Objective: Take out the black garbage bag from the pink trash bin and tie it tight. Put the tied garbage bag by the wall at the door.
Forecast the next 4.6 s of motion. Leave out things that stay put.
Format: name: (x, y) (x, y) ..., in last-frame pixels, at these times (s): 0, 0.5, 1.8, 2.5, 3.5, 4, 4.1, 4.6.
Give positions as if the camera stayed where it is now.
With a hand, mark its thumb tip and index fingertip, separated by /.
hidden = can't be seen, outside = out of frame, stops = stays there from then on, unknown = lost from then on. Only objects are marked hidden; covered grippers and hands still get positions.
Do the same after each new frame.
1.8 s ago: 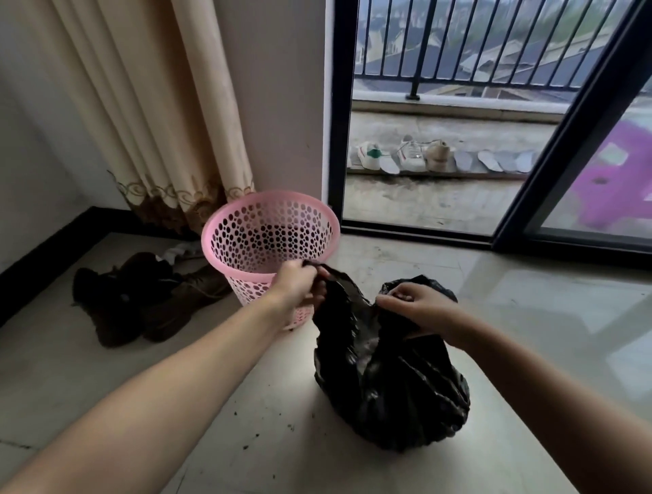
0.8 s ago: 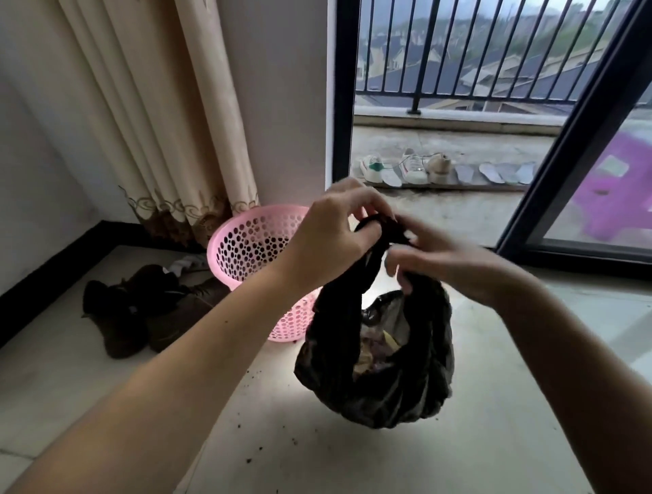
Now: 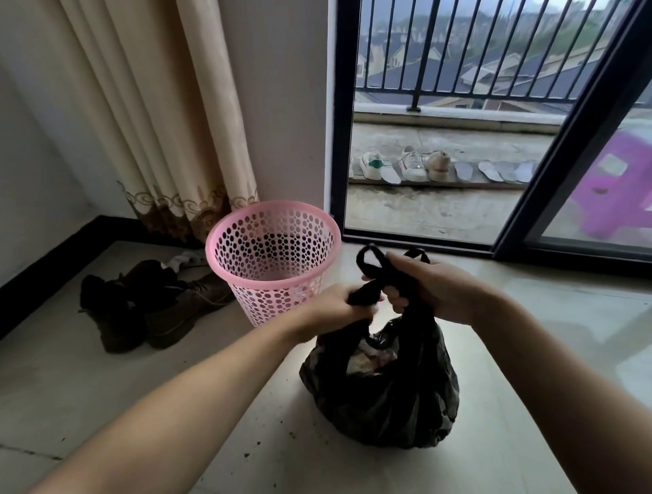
black garbage bag: (382, 379) (370, 391) (363, 395) (353, 385) (343, 381) (282, 327) (257, 236) hidden
left hand: (378, 307)/(387, 299) (366, 290)/(378, 315) (368, 296)/(378, 282) (364, 294)/(360, 305) (346, 407)/(320, 418) (340, 219)/(282, 201) (355, 143)/(272, 96) unknown
right hand: (382, 257)/(366, 282) (371, 291)/(369, 279) (378, 277)/(363, 289) (373, 319)/(366, 314) (352, 423)/(356, 421) (357, 259)/(375, 269) (387, 196)/(404, 206) unknown

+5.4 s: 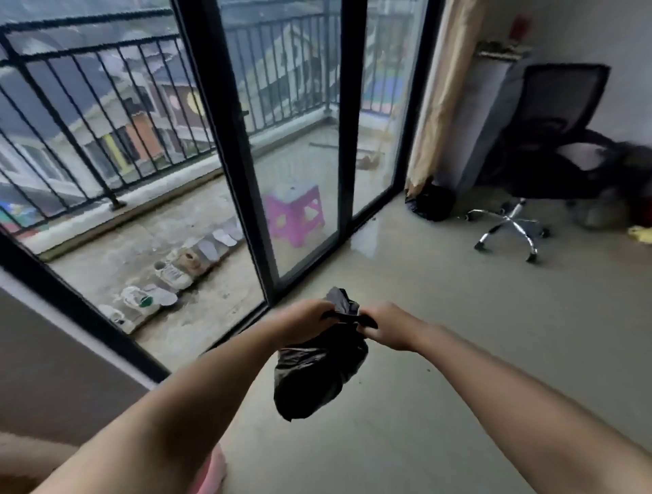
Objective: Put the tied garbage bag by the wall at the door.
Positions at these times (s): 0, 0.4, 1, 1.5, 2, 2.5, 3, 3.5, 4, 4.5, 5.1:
black garbage bag: (319, 362) (557, 446) outside hidden hidden hidden hidden hidden hidden hidden hidden
left hand: (335, 319)/(329, 323) (585, 383)/(556, 379) outside unknown
right hand: (359, 328)/(363, 325) (615, 408)/(632, 424) outside unknown

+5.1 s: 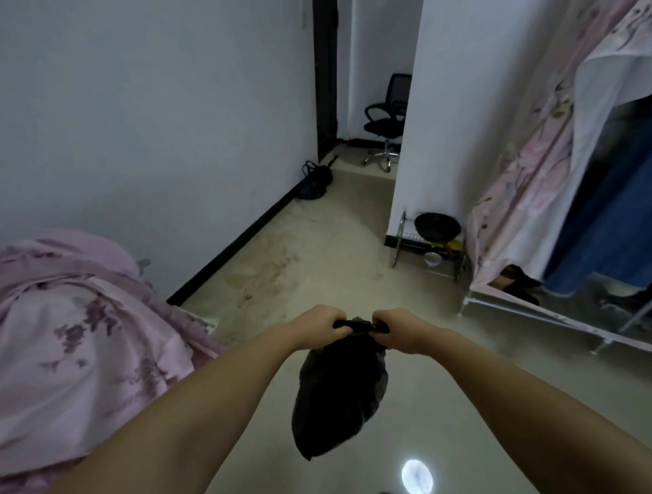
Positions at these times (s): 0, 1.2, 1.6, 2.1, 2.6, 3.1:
black garbage bag: (339, 389) (293, 169) (302, 154) (304, 138) (301, 139) (296, 165)
left hand: (351, 326)/(337, 332) (302, 151)/(297, 153) (304, 141)/(301, 143) (305, 130)/(302, 132) (300, 136)/(299, 138) (281, 154)/(282, 157)
right hand: (372, 332)/(382, 334) (309, 152)/(313, 151) (311, 139)/(313, 141) (311, 129)/(312, 129) (305, 134)/(306, 137) (295, 167)/(297, 167)

